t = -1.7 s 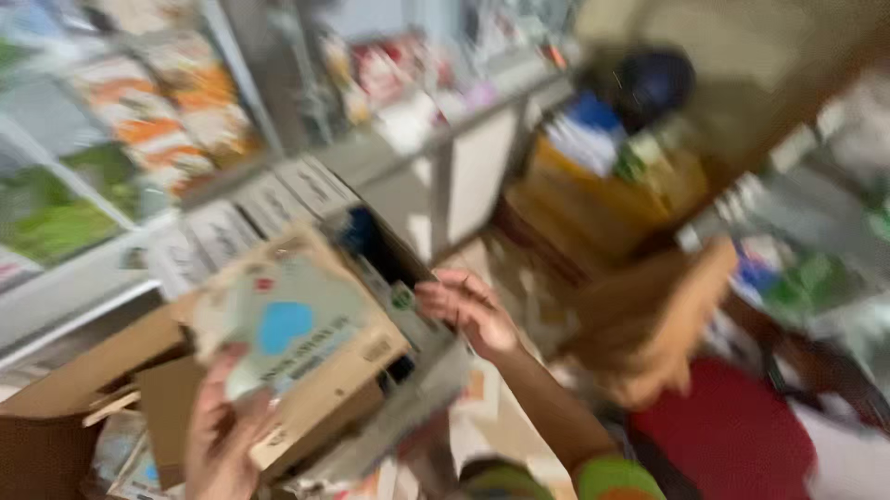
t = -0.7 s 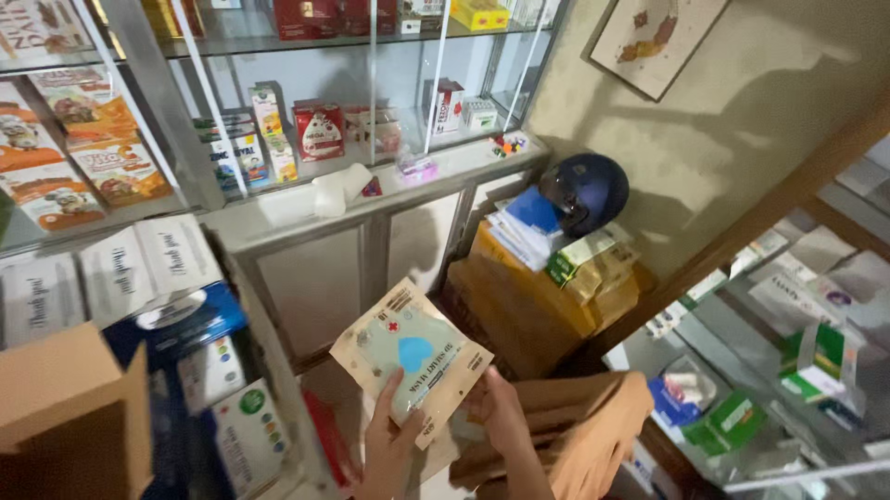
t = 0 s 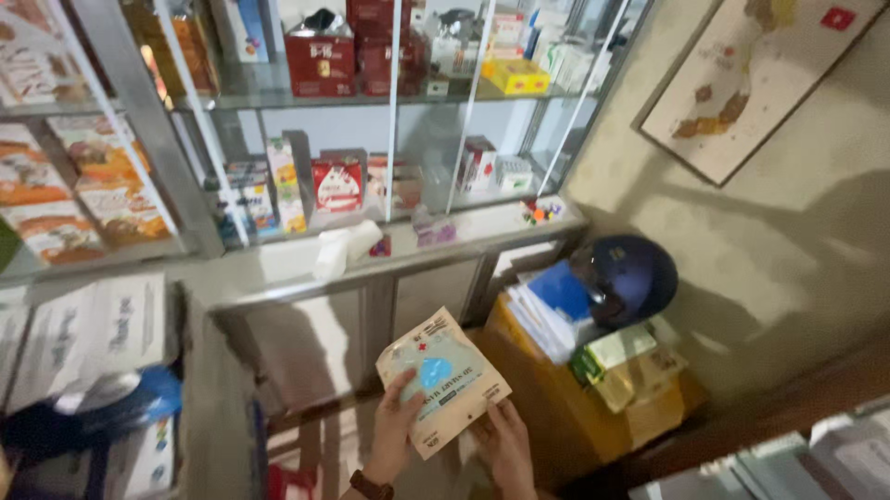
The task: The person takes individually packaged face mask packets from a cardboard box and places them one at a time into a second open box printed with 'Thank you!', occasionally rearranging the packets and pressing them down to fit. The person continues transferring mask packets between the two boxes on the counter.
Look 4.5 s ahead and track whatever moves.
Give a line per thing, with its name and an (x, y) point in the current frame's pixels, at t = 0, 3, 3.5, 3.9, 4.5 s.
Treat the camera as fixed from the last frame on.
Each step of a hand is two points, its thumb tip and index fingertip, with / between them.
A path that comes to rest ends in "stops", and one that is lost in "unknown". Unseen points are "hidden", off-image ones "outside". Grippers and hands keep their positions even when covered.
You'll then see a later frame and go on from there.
beige face mask packet with blue mask print: (442, 379) (339, 226) (309, 380) outside outside
left hand: (418, 396)/(414, 373) (365, 240)/(333, 244) (350, 383)/(313, 402) outside outside
right hand: (492, 402)/(485, 392) (399, 31)/outside (321, 313)/(301, 334) (280, 483)/outside outside

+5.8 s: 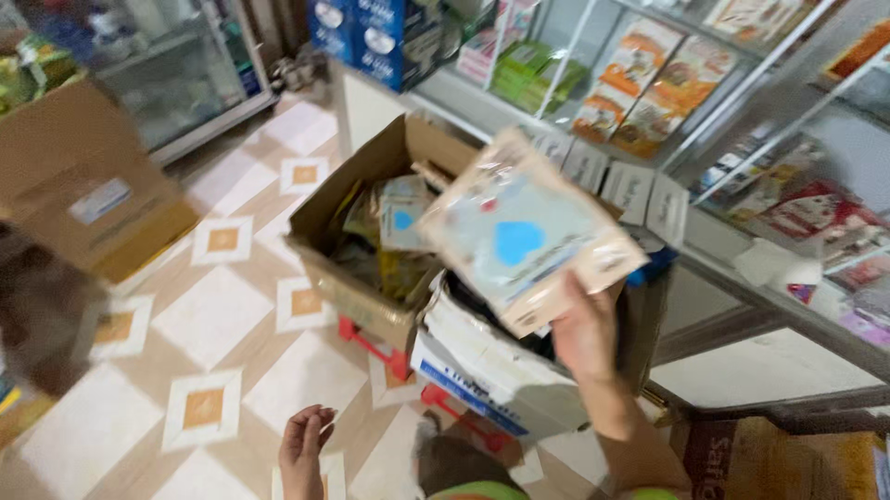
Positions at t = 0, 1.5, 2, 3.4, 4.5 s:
beige face mask packet with blue mask print: (526, 236) (493, 290) (491, 294) (500, 283) (500, 283)
beige face mask packet with blue mask print: hidden (381, 184) (381, 184) (402, 207) (388, 201)
left hand: (314, 414)/(319, 404) (425, 284)/(444, 262) (427, 307)/(450, 291) (414, 175)/(414, 167) (386, 196)/(379, 188)
right hand: (573, 280)/(569, 252) (522, 282)/(523, 279) (509, 315)/(518, 292) (502, 290)/(509, 285) (491, 268)/(500, 254)

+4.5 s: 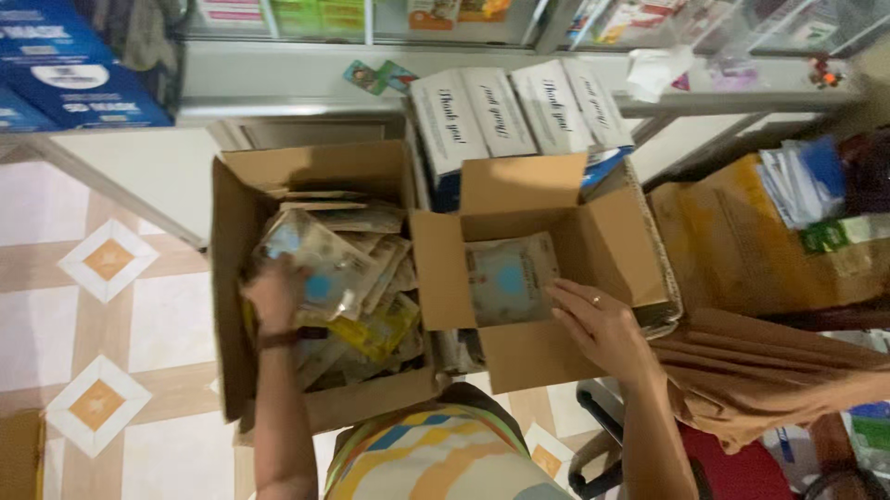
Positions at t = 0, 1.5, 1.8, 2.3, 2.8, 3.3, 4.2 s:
beige face mask packet with blue mask print: (325, 274) (592, 222) (567, 231) (554, 245) (522, 255) (512, 269) (512, 277)
left hand: (313, 265)/(295, 263) (516, 273)/(491, 247) (510, 222)/(494, 158) (487, 214)/(494, 204) (487, 218)/(479, 217) (476, 235)/(469, 240) (543, 266)/(513, 238)
right hand: (559, 310)/(554, 289) (602, 264)/(588, 269) (582, 268)/(572, 278) (589, 285)/(605, 241) (573, 326)/(572, 287) (583, 334)/(578, 300) (578, 329)/(579, 302)

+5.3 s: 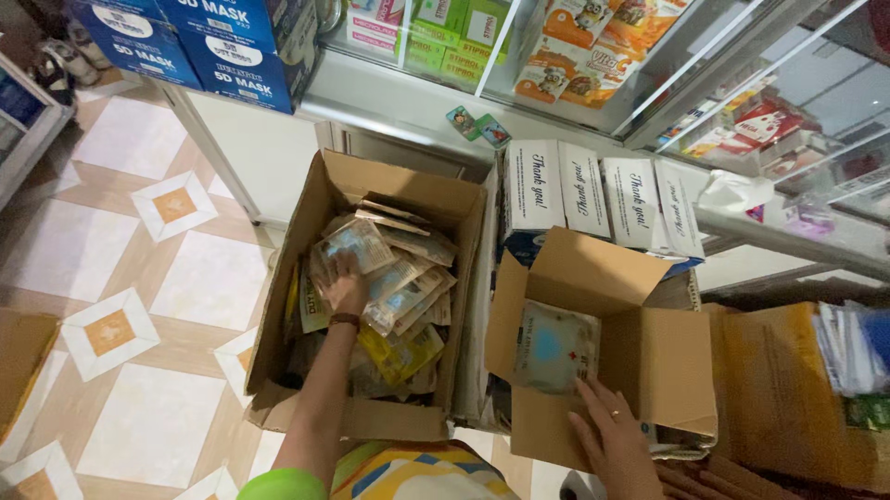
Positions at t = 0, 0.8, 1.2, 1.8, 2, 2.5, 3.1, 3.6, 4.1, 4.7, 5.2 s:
beige face mask packet with blue mask print: (355, 250) (528, 272) (565, 292) (550, 346) (544, 353) (557, 359) stops
beige face mask packet with blue mask print: hidden hidden hidden hidden hidden hidden hidden hidden (420, 223) (588, 313) (635, 297)
left hand: (365, 256)/(351, 232) (469, 300)/(509, 275) (525, 338)/(541, 310) (515, 366)/(491, 316) (517, 364)/(493, 316) (517, 360)/(501, 317) (441, 302)/(450, 278) (435, 269)/(427, 258) (387, 223)/(395, 215) (530, 300)/(530, 283) (579, 322)/(581, 275)
right hand: (576, 415)/(580, 378) (629, 350)/(644, 294) (634, 320)/(636, 281) (582, 323)/(583, 317) (575, 333)/(569, 320) (578, 395)/(572, 371) (538, 411)/(542, 360) (536, 411)/(550, 378) (558, 417)/(555, 379) (659, 346)/(663, 313) (695, 320)/(695, 313)

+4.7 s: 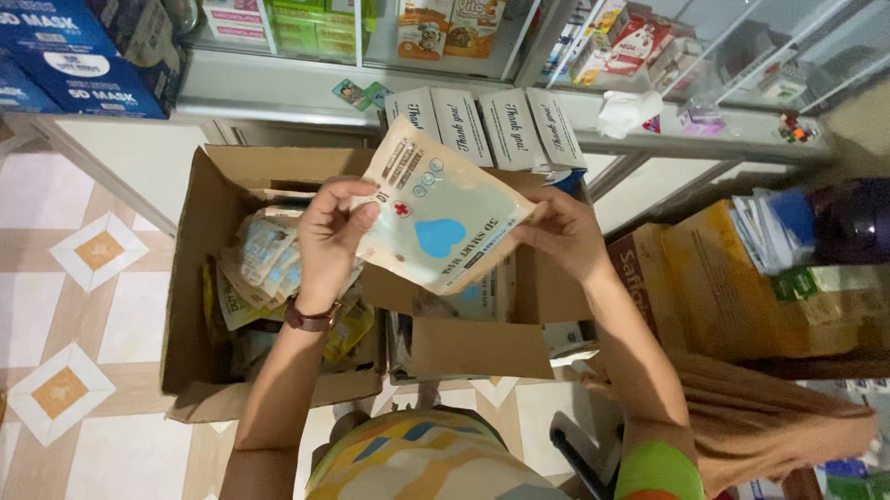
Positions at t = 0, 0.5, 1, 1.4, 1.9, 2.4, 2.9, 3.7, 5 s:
beige face mask packet with blue mask print: (439, 211) (494, 194) (488, 212) (473, 262) (472, 279) stops
left hand: (376, 208)/(367, 189) (439, 224)/(434, 182) (467, 190)/(469, 176) (482, 238)/(470, 228) (477, 252)/(476, 244) (428, 279)/(435, 272) (443, 280)/(443, 272) (311, 218)/(315, 201) (403, 218)/(394, 204)
right hand: (517, 230)/(516, 200) (558, 205)/(561, 201) (545, 290)/(547, 252) (568, 307)/(565, 278) (566, 306)/(571, 278) (538, 280)/(548, 257) (532, 287)/(540, 254) (498, 333)/(496, 295) (514, 232)/(516, 217)

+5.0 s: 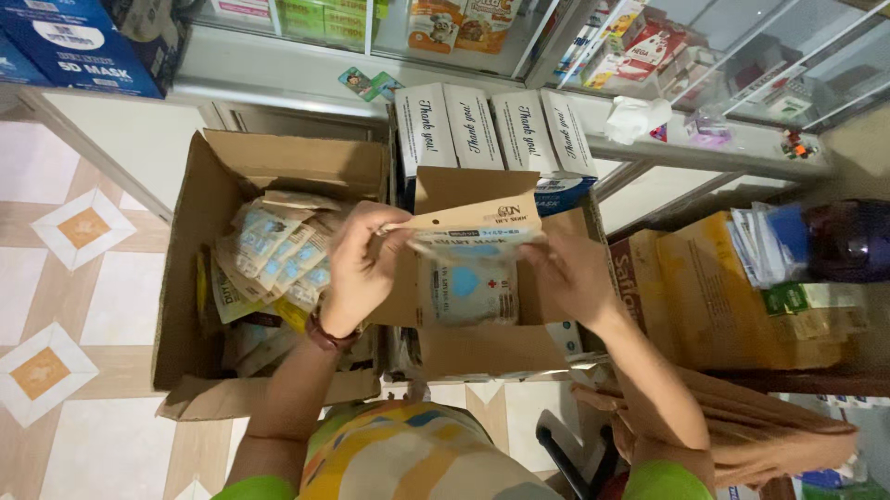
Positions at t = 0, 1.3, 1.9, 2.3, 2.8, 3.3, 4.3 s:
beige face mask packet with blue mask print: (469, 233) (469, 277) (467, 285) stops
beige face mask packet with blue mask print: hidden hidden hidden hidden (309, 201) (306, 172) (511, 256)
left hand: (408, 228)/(400, 214) (457, 237)/(479, 225) (370, 164)/(373, 147) (309, 204)/(304, 196) (320, 209)/(320, 202) (270, 175)/(266, 165) (463, 244)/(492, 244)
right hand: (521, 247)/(524, 231) (554, 312)/(564, 283) (514, 346)/(514, 310) (490, 344)/(498, 312) (488, 352)/(501, 322) (489, 346)/(499, 314) (545, 258)/(545, 216)

